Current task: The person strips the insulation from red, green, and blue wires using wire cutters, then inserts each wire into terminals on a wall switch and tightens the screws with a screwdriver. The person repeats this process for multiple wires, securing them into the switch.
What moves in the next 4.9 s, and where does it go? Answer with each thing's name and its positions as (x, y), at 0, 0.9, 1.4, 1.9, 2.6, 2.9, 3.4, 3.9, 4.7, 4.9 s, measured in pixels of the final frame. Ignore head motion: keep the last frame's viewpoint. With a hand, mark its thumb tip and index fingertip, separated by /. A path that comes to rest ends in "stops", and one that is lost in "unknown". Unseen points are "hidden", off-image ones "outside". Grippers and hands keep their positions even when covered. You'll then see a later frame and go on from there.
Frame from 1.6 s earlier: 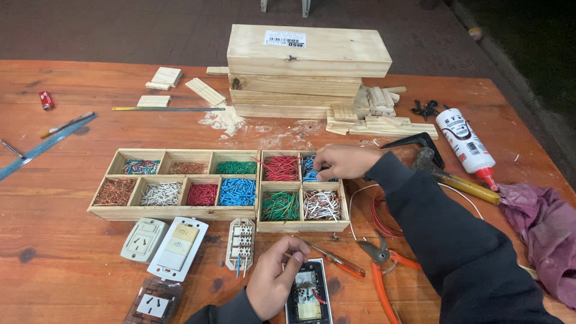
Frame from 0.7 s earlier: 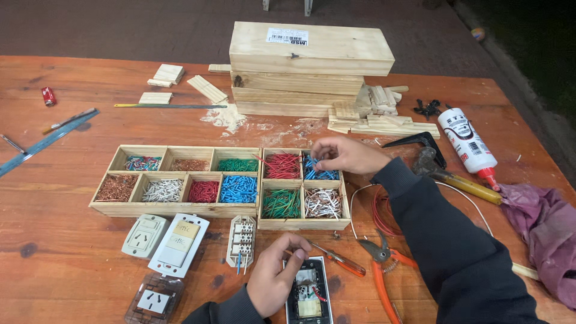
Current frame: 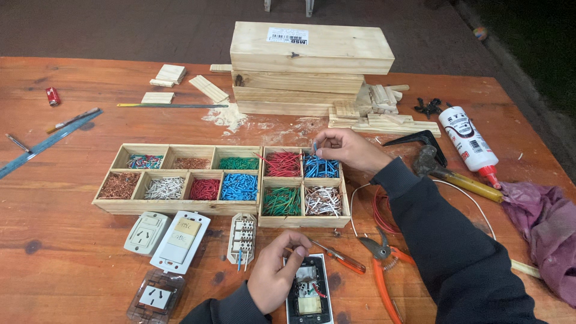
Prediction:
short blue wire piece: (315, 147) (333, 242) (334, 253) (336, 261) (336, 273) (332, 283) (334, 268) (336, 254) (350, 251) (348, 266)
left hand: (302, 246)/(309, 248) (315, 260)/(316, 260) (320, 262)/(320, 260) (318, 268)/(315, 269) (321, 274)/(325, 256) (322, 277)/(330, 272) (320, 271)/(321, 265) (296, 261)/(314, 251) (313, 307)/(294, 267) (314, 303)/(305, 260)
right hand: (316, 154)/(315, 149) (329, 248)/(327, 242) (331, 257)/(327, 251) (334, 269)/(334, 262) (328, 272)/(344, 276) (321, 283)/(339, 285) (331, 275)/(333, 265) (338, 256)/(336, 251) (353, 253)/(350, 248) (349, 270)/(345, 263)

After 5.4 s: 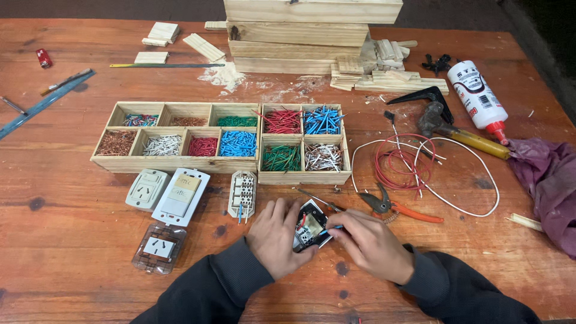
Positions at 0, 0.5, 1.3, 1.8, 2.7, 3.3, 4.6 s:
short blue wire piece: (331, 229) (332, 225) (333, 227) (323, 231) (322, 229) (321, 230) (313, 215)
orange-handled screwdriver: (327, 203) (327, 203) (327, 203) (327, 203) (327, 203) (327, 203) (343, 213)
left hand: (316, 248)/(300, 201) (314, 241)/(304, 200) (313, 243)/(317, 205) (315, 246)/(320, 207) (316, 246)/(320, 207) (317, 246)/(321, 208) (306, 222)/(310, 198)
right hand: (332, 231)/(331, 229) (334, 226)/(331, 222) (341, 225)/(339, 223) (331, 230)/(328, 229) (329, 232)/(324, 227) (327, 231)/(324, 229) (344, 217)/(350, 202)

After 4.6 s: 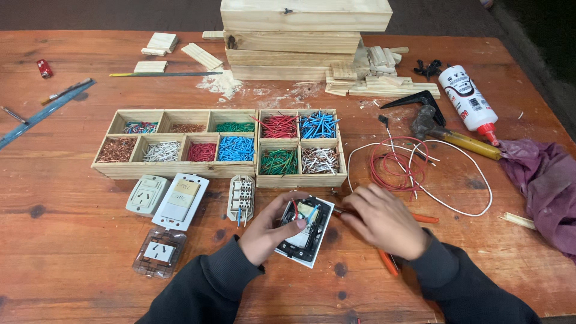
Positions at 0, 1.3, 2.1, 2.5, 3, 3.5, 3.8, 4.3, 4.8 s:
black wall switch with white plate: (303, 229) (286, 207) (284, 204) (285, 204) (284, 205) (283, 205) stops
short blue wire piece: (311, 216) (289, 197) (286, 194) (287, 194) (286, 194) (286, 195) (288, 197) stops
left hand: (304, 223)/(308, 199) (292, 210)/(284, 198) (289, 207)/(280, 194) (289, 207)/(280, 195) (289, 207)/(279, 197) (289, 209)/(278, 200) (291, 209)/(280, 200) stops
right hand: (341, 218)/(347, 203) (357, 221)/(352, 207) (363, 220)/(359, 202) (361, 219)/(357, 204) (358, 219)/(354, 203) (355, 219)/(351, 200) (357, 211)/(357, 223) (360, 209)/(359, 219) (355, 214)/(356, 221)

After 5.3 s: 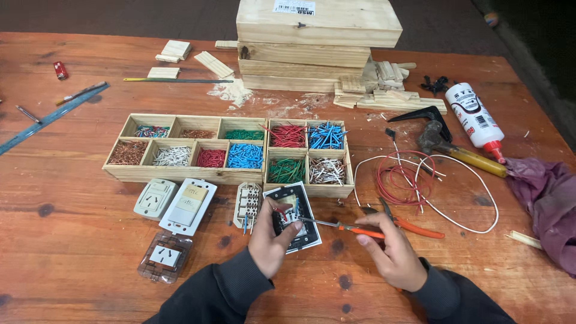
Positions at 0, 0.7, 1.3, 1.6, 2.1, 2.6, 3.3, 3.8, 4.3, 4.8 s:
orange-handled screwdriver: (344, 228) (347, 237) (347, 233) (347, 226) (352, 220) (347, 224) (346, 220) (344, 223) (347, 221) (353, 217)
right hand: (361, 236)/(357, 222) (354, 249)/(354, 231) (359, 246)/(361, 229) (371, 227)/(366, 225) (376, 219)/(367, 219) (370, 224)/(364, 229) (366, 229)/(361, 217) (362, 234)/(356, 227) (368, 229)/(362, 215) (371, 222)/(367, 209)

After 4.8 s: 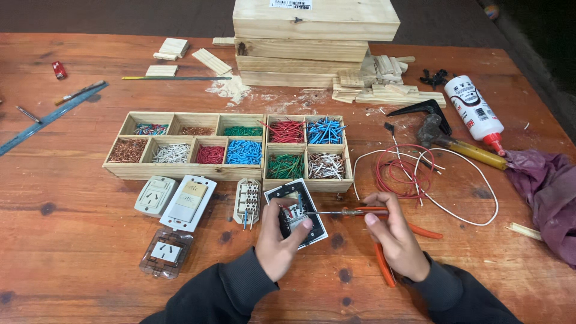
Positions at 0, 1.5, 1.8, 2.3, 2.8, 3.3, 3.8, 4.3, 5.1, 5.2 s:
left hand: (306, 219)/(297, 205) (290, 206)/(293, 205) (291, 205)/(293, 205) (292, 207)/(293, 207) (290, 206)/(293, 207) (295, 212)/(297, 213) stops
right hand: (369, 216)/(365, 204) (364, 227)/(361, 215) (361, 227)/(359, 212) (362, 226)/(359, 210) (360, 228)/(358, 214) (366, 215)/(371, 233) (365, 220)/(362, 221) (363, 220)/(358, 213) (364, 221)/(364, 228) (363, 219)/(364, 232)

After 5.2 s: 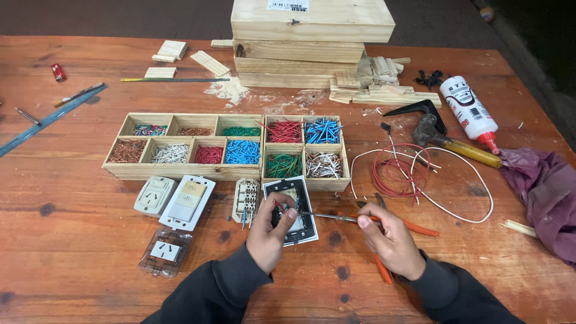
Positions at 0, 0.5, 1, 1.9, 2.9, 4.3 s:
black wall switch with white plate: (291, 212) (290, 210) (290, 216) (292, 211) (320, 273) (311, 264)
short blue wire piece: (297, 203) (296, 201) (297, 207) (299, 203) (334, 281) (302, 261)
orange-handled screwdriver: (344, 218) (344, 220) (338, 233) (361, 211) (344, 216) (344, 216)
left hand: (293, 208)/(294, 210) (291, 206)/(292, 206) (293, 210)/(292, 211) (299, 212)/(299, 201) (318, 269)/(321, 250) (264, 279)/(287, 247)
right hand: (360, 218)/(362, 231) (352, 235)/(355, 207) (346, 246)/(343, 233) (371, 218)/(364, 217) (337, 251)/(321, 238) (324, 294)/(316, 234)

